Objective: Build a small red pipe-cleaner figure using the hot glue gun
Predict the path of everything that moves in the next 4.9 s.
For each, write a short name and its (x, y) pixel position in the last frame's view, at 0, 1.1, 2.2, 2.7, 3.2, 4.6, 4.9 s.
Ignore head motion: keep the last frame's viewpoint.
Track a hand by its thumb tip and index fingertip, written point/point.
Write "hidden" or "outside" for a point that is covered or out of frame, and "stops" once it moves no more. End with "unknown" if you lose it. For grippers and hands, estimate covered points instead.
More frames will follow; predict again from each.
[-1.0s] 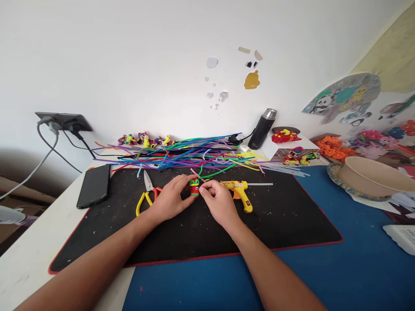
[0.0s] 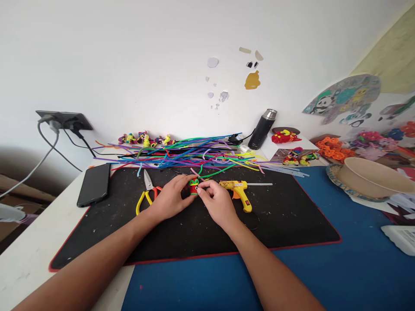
right hand: (199, 190)/(198, 191) (199, 191)/(196, 191) (198, 192)/(201, 193) (197, 192)/(200, 193) (197, 190)/(199, 191) (197, 196)/(194, 198) (197, 197)/(195, 199)

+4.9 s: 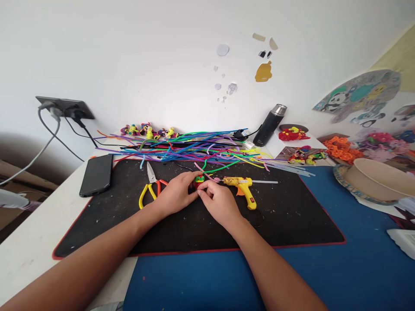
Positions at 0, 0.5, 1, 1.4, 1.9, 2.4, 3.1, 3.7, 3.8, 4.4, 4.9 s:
left hand: (196, 190)/(204, 175) (197, 191)/(206, 178) (196, 192)/(205, 178) (196, 192)/(205, 178) (195, 189)/(202, 174) (193, 187)/(199, 172) (204, 186)/(202, 170) (206, 183)/(205, 175) (207, 183)/(206, 176) (204, 185)/(203, 180) (203, 187)/(203, 183)

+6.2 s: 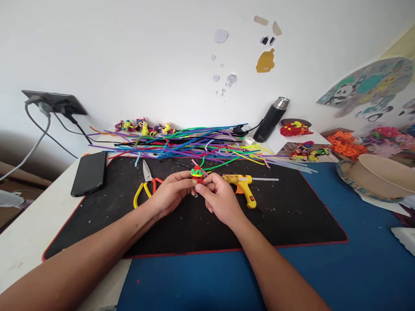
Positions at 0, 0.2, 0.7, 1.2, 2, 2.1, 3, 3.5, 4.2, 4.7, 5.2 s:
left hand: (201, 182)/(204, 180) (201, 183)/(203, 180) (202, 182)/(202, 182) (201, 180)/(203, 180) (200, 182)/(201, 183) (200, 182)/(201, 183) (202, 181)/(204, 179) (200, 183)/(202, 181) (201, 182)/(202, 167) (201, 189)/(204, 160) (201, 188)/(203, 166)
right hand: (195, 185)/(203, 188) (195, 185)/(203, 188) (196, 184)/(203, 188) (197, 183)/(205, 186) (196, 185)/(204, 188) (195, 185)/(204, 189) (198, 183)/(205, 186) (196, 186)/(204, 187) (198, 182)/(205, 185) (198, 183)/(204, 185) (201, 178)/(204, 183)

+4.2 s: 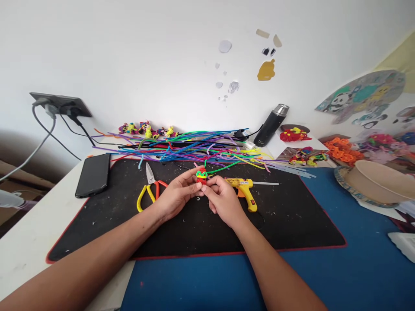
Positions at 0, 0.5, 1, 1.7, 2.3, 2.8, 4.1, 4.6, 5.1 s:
small red and green pipe-cleaner figure: (202, 177) (202, 178) (199, 178) (191, 170) (196, 175) (201, 179) stops
left hand: (204, 186)/(205, 171) (204, 192)/(207, 164) (204, 191)/(206, 169) (199, 179)/(196, 160) (202, 184)/(202, 163) (205, 190)/(207, 170) (204, 180)/(205, 171) (204, 184)/(206, 178) (205, 184)/(205, 184)
right hand: (201, 185)/(207, 189) (201, 186)/(206, 189) (204, 182)/(207, 187) (216, 175)/(219, 183) (209, 177)/(212, 183) (203, 183)/(202, 185) (202, 184)/(205, 187) stops

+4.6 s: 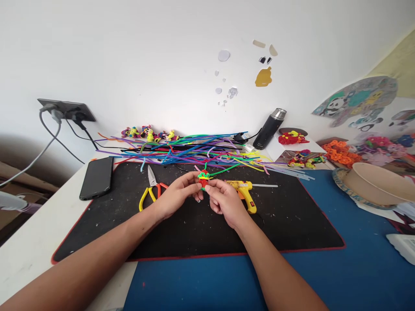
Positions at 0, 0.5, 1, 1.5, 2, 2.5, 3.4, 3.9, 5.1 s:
small red and green pipe-cleaner figure: (204, 179) (203, 180) (202, 179) (201, 181) (202, 183) (195, 176) (195, 176) (195, 177) (210, 169)
pink pipe cleaner with a coiled end: (208, 178) (208, 178) (208, 178) (208, 178) (208, 178) (208, 178) (208, 178) (208, 178) (223, 175)
left hand: (205, 185)/(206, 180) (205, 186)/(205, 185) (206, 186)/(206, 177) (206, 193)/(205, 172) (206, 195)/(207, 172) (200, 183)/(197, 165) (199, 183)/(197, 168) (200, 183)/(198, 168) (222, 169)/(213, 170)
right hand: (204, 185)/(206, 188) (202, 187)/(206, 190) (205, 185)/(206, 188) (204, 185)/(205, 188) (204, 184)/(207, 189) (213, 177)/(214, 184) (246, 189)/(247, 194) (241, 196)/(250, 203) (245, 191)/(248, 200)

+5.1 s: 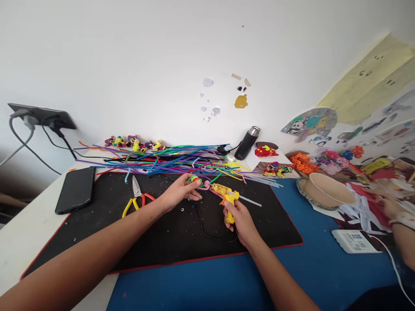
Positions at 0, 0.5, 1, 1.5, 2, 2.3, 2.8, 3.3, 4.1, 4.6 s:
small red and green pipe-cleaner figure: (194, 180) (184, 165) (159, 164) (177, 187) (178, 188) (180, 190) (179, 190) (180, 191) (176, 186) (176, 186)
yellow hot glue gun: (227, 195) (244, 195) (240, 197) (218, 188) (208, 191) (203, 196) (201, 199) (202, 200) (215, 193) (215, 193)
pink pipe cleaner with a coiled end: (205, 186) (187, 176) (174, 176) (162, 176) stops
left hand: (204, 180)/(197, 181) (193, 165)/(185, 165) (168, 168)/(159, 159) (181, 193)/(179, 177) (180, 194)/(181, 178) (182, 197)/(183, 181) (180, 197)/(182, 181) (181, 198)/(183, 181) (179, 194)/(179, 176) (179, 194)/(178, 176)
right hand: (224, 200)/(227, 207) (239, 199)/(239, 209) (236, 202)/(233, 207) (216, 192)/(211, 195) (207, 195)/(204, 205) (199, 200)/(203, 216) (197, 206)/(204, 221) (197, 206)/(204, 222) (210, 197)/(212, 218) (210, 197)/(212, 216)

